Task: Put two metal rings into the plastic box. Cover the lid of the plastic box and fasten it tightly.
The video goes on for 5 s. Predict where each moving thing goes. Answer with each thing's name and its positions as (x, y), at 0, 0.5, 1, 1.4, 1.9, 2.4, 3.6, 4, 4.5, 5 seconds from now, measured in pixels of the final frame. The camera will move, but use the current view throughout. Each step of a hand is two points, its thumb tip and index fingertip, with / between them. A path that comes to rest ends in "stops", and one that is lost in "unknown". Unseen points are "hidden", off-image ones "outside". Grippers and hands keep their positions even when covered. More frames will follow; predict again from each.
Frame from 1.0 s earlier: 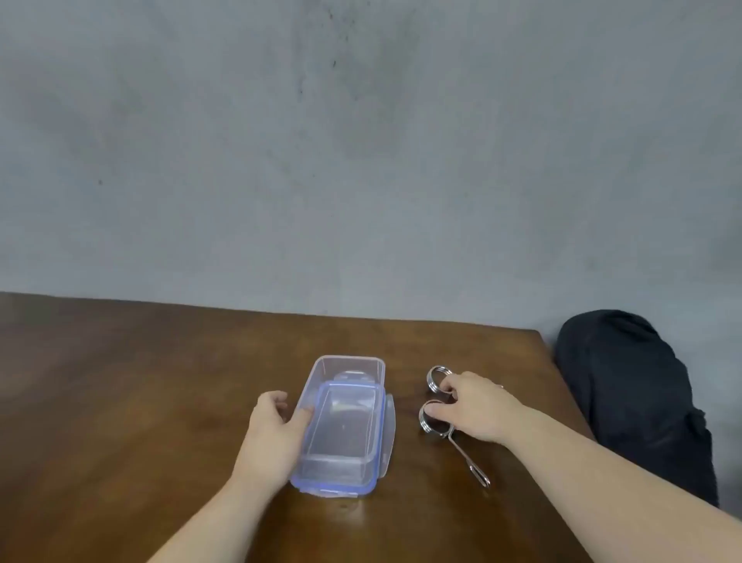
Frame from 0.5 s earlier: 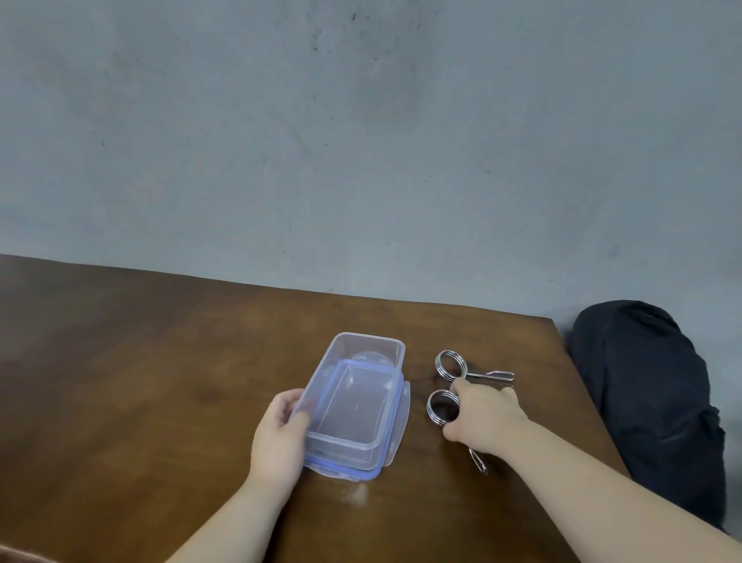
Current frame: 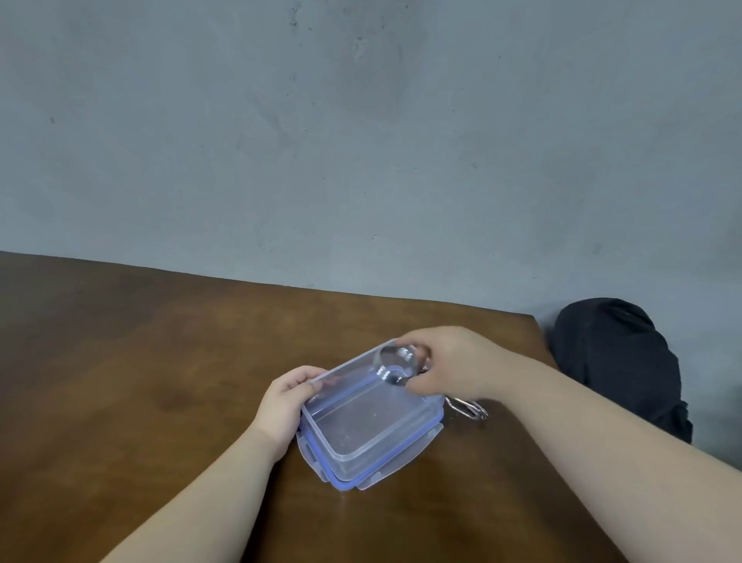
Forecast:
clear plastic box: (371, 412) (370, 409) (388, 406) (387, 403) (389, 404) (384, 405) (427, 346) (422, 374) (423, 393) (423, 393)
clear lid with blue rim: (371, 428) (370, 430) (381, 423) (381, 423) (382, 421) (380, 424) (397, 423) (384, 461) (416, 379) (422, 377)
metal spring ring with handles: (399, 364) (329, 419) (395, 368) stops
metal spring ring with handles: (438, 364) (438, 364) (438, 364) (439, 364) (407, 313) (362, 397) (419, 367) stops
left hand: (321, 385)/(336, 384) (315, 387)/(311, 370) (319, 366)/(333, 371) (327, 371)/(336, 377) (319, 365)/(337, 377) (319, 361)/(338, 374) (346, 475)/(365, 469) (319, 385)/(327, 397) (367, 312)/(379, 324) (369, 342)/(369, 342)
right hand: (413, 384)/(392, 358) (353, 431)/(347, 419) (431, 333)/(415, 329) (442, 394)/(444, 366) (426, 338)/(397, 296) (378, 413)/(360, 395) (426, 375)/(461, 382) (427, 410)/(448, 419) (491, 322)/(471, 345) (476, 338)/(475, 352)

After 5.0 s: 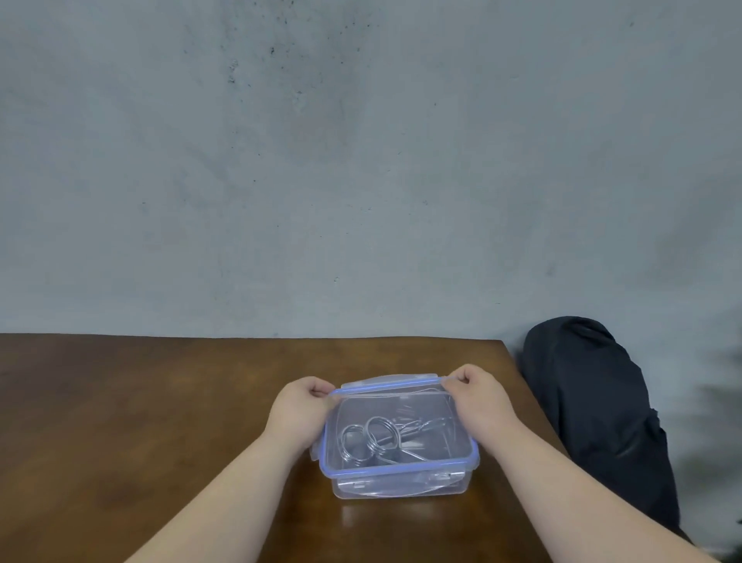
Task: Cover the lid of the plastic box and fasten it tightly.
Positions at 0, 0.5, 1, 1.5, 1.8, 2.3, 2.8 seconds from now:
left hand: (337, 397)/(337, 397) (340, 394)/(340, 394) (336, 402)/(348, 384) (349, 416)/(357, 393) (383, 492)/(382, 394) (374, 496)/(387, 396) (372, 481)/(378, 394)
right hand: (447, 379)/(448, 394) (463, 397)/(457, 407) (450, 404)/(434, 388) (448, 410)/(426, 387) (443, 407)/(420, 390) (432, 491)/(400, 395) (424, 483)/(403, 390)

